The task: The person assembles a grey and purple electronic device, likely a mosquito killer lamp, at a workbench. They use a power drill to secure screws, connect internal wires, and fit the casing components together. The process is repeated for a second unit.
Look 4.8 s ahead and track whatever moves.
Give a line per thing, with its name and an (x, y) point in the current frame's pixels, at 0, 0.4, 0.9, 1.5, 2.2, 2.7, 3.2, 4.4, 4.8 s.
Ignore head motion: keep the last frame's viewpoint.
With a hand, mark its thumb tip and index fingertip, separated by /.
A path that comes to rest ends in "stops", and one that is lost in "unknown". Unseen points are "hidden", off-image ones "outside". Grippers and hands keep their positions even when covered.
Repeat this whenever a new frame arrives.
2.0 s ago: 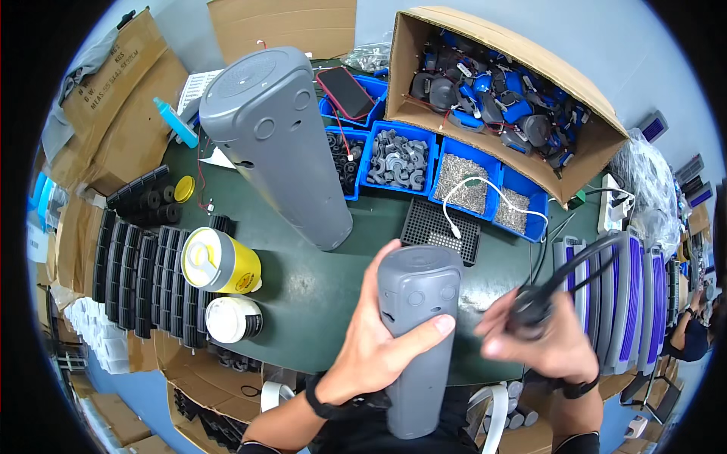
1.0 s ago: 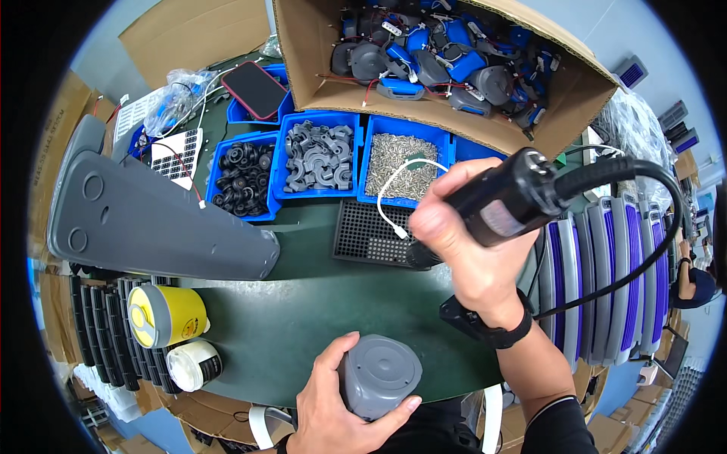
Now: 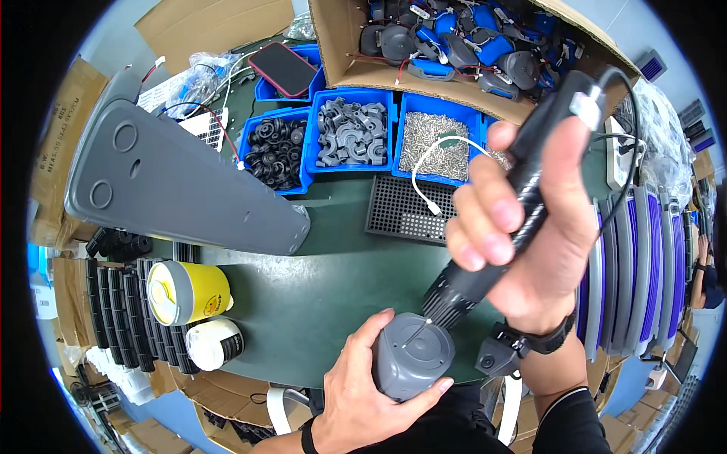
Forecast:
grey device housing with fan roller: (412, 359) (413, 361) (415, 365) (415, 364) (407, 369) (407, 364) (408, 365) (408, 375) outside
black electric screwdriver: (517, 199) (499, 195) (490, 190) (524, 157) (546, 168) (542, 219) (545, 224) (559, 276) (559, 218)
left hand: (442, 381)/(383, 308) (442, 381)/(391, 312) (442, 382)/(393, 312) (438, 385)/(396, 314) (434, 395)/(382, 320) (431, 384)/(380, 314) (437, 388)/(383, 314) (430, 395)/(374, 340) outside/(184, 345)
right hand: (578, 128)/(492, 114) (546, 122)/(463, 129) (550, 136)/(436, 138) (504, 131)/(486, 128) (497, 183)/(483, 134) (589, 145)/(515, 151) (596, 163)/(513, 179) (562, 252)/(561, 233) (540, 240)/(569, 206)

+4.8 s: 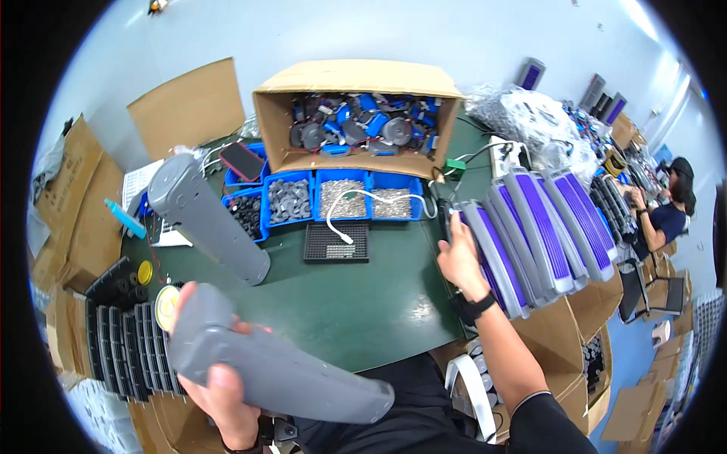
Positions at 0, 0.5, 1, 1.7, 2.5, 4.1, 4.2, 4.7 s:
grey device housing with fan roller: (278, 372) (336, 312) (362, 294) (299, 299) stops
black electric screwdriver: (448, 225) (439, 237) stops
grey cover with purple grille: (541, 230) (541, 230) (545, 220) (426, 255) (417, 214) (404, 284) (404, 284) (401, 302)
left hand: (220, 368)/(197, 293) (283, 332)/(242, 290) (305, 330)/(268, 288) (446, 351)/(387, 291) (301, 304)/(304, 282) (278, 334)/(288, 340) (273, 333)/(283, 339) (318, 343)/(319, 344)
right hand: (441, 247)/(457, 215) (505, 292)/(520, 254) (542, 267)/(568, 227) (416, 390)/(404, 328) (419, 292)/(387, 236) (367, 382)/(371, 258) (368, 382)/(371, 259) (363, 396)/(362, 269)

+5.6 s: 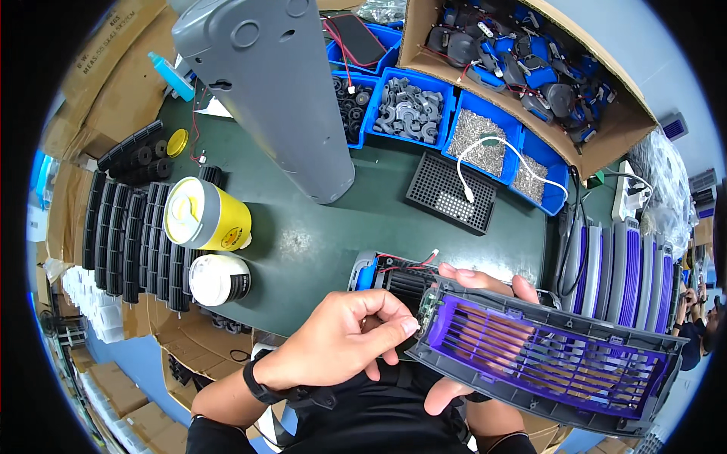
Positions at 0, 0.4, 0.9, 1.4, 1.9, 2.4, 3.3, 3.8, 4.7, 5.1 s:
grey cover with purple grille: (545, 356) (544, 355) (545, 353) (541, 356) (547, 342) (545, 345) (561, 367) (564, 358) (551, 319) (546, 323)
left hand: (411, 327)/(409, 330) (415, 330)/(412, 327) (415, 333)/(410, 330) (419, 329)/(411, 329) (410, 315)/(401, 299) (407, 315)/(391, 291) (433, 308)/(450, 294) (429, 299)/(439, 289) (395, 316)/(395, 306) (399, 318)/(402, 311)
right hand: (436, 437)/(498, 275) (437, 438)/(510, 270) (429, 427)/(519, 276) (433, 429)/(506, 279) (426, 407)/(509, 264) (414, 387)/(506, 266) (428, 407)/(557, 297) (440, 405)/(548, 286) (446, 410)/(506, 248) (435, 399)/(508, 254)

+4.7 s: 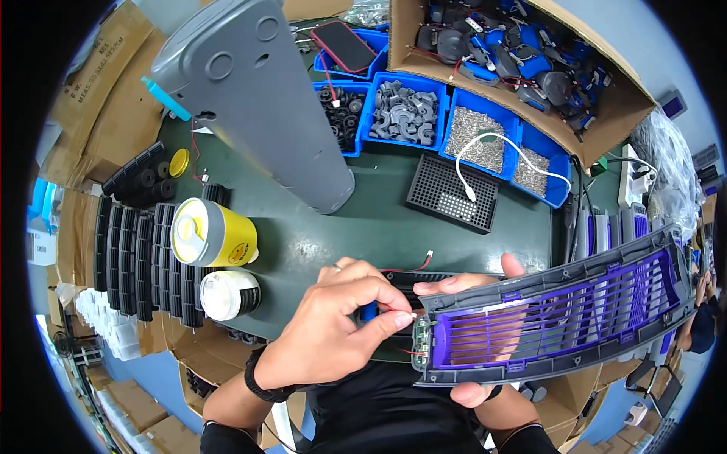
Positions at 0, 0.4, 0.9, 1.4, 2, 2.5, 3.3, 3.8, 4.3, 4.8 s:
grey cover with purple grille: (557, 318) (551, 322) (551, 327) (552, 324) (562, 331) (543, 357) (540, 369) (540, 370) (526, 379) (528, 378)
left hand: (402, 321)/(401, 312) (406, 322)/(408, 316) (392, 320)/(406, 319) (405, 315)/(413, 309) (422, 281)/(417, 266) (403, 313)/(423, 309) (407, 315)/(419, 313) (410, 310)/(424, 302) (406, 311)/(426, 300) (452, 375)/(463, 333)
right hand: (453, 413)/(509, 247) (443, 402)/(511, 253) (423, 404)/(495, 262) (428, 398)/(495, 264) (429, 379)/(515, 262) (405, 378)/(493, 268) (401, 365)/(503, 270) (403, 377)/(498, 285) (399, 378)/(486, 296) (454, 381)/(491, 308)

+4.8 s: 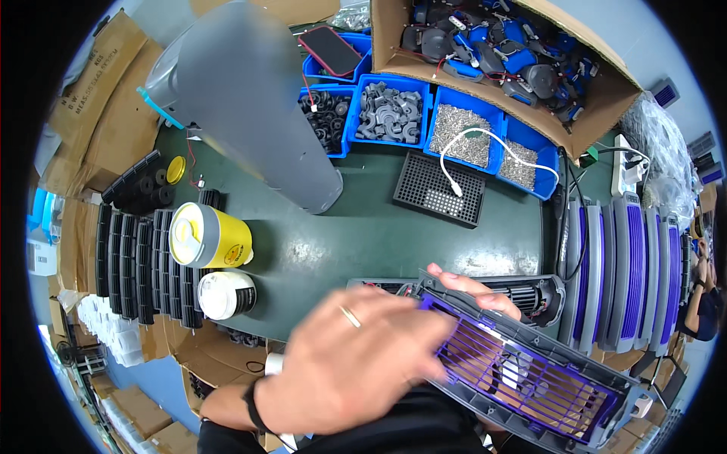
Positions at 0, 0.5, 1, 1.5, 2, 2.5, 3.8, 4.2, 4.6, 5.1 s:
grey device housing with fan roller: (488, 292) (447, 314) (440, 245) stops
grey cover with purple grille: (517, 369) (484, 427) (464, 312) (443, 282) (444, 276) (445, 277) (444, 280) (441, 276) (444, 281) (445, 298)
white charging cable: (487, 132) (487, 132) (487, 132) (489, 131) (559, 186) (565, 232) (563, 225) (558, 204) (502, 103) (502, 103)
left hand: (439, 366)/(446, 324) (440, 438)/(469, 412) (420, 327)/(429, 303) (465, 299)/(440, 276) (464, 294)/(439, 269) (467, 296)/(441, 270) (474, 291)/(450, 269) (468, 294)/(438, 271) (467, 299)/(440, 275) (463, 317)/(436, 295)
right hand: (443, 373)/(477, 300) (481, 333)/(463, 285) (549, 299)/(557, 276) (490, 203)/(455, 192) (555, 266)/(554, 252) (552, 297)/(551, 298) (555, 293)/(554, 283) (542, 260)/(543, 256) (541, 276)/(548, 264) (524, 306)/(530, 301)

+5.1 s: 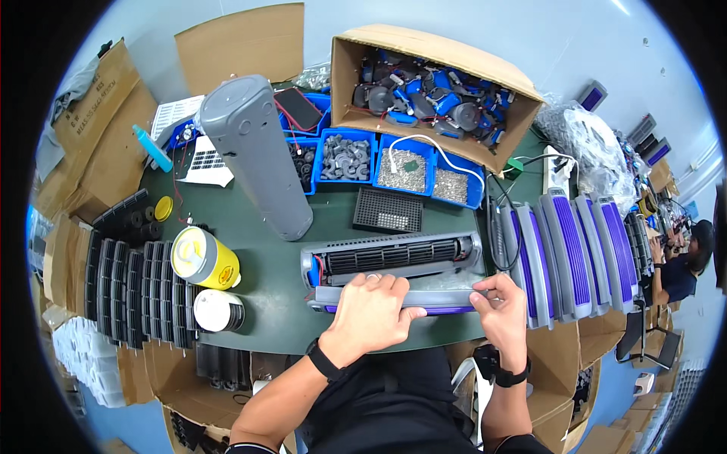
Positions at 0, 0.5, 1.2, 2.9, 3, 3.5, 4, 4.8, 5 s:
grey device housing with fan roller: (392, 258) (392, 258) (392, 258) (392, 258) (392, 258) (392, 258) (495, 311) (423, 269) (475, 289)
grey cover with purple grille: (403, 300) (396, 303) (402, 303) (403, 304) (403, 300) (462, 274) (619, 290) (599, 176) (615, 165)
left hand: (421, 312)/(394, 297) (417, 313)/(391, 300) (425, 309)/(396, 298) (428, 312)/(403, 292) (428, 309)/(402, 289) (413, 308)/(384, 190) (482, 348)/(520, 299) (337, 262)/(341, 223) (347, 255)/(345, 223)
right hand: (473, 297)/(477, 292) (468, 293)/(463, 286) (476, 289)/(470, 294) (483, 293)/(478, 285) (491, 295)/(489, 277) (416, 320)/(410, 313) (624, 313)/(615, 298) (638, 200)/(609, 161) (637, 186)/(613, 153)

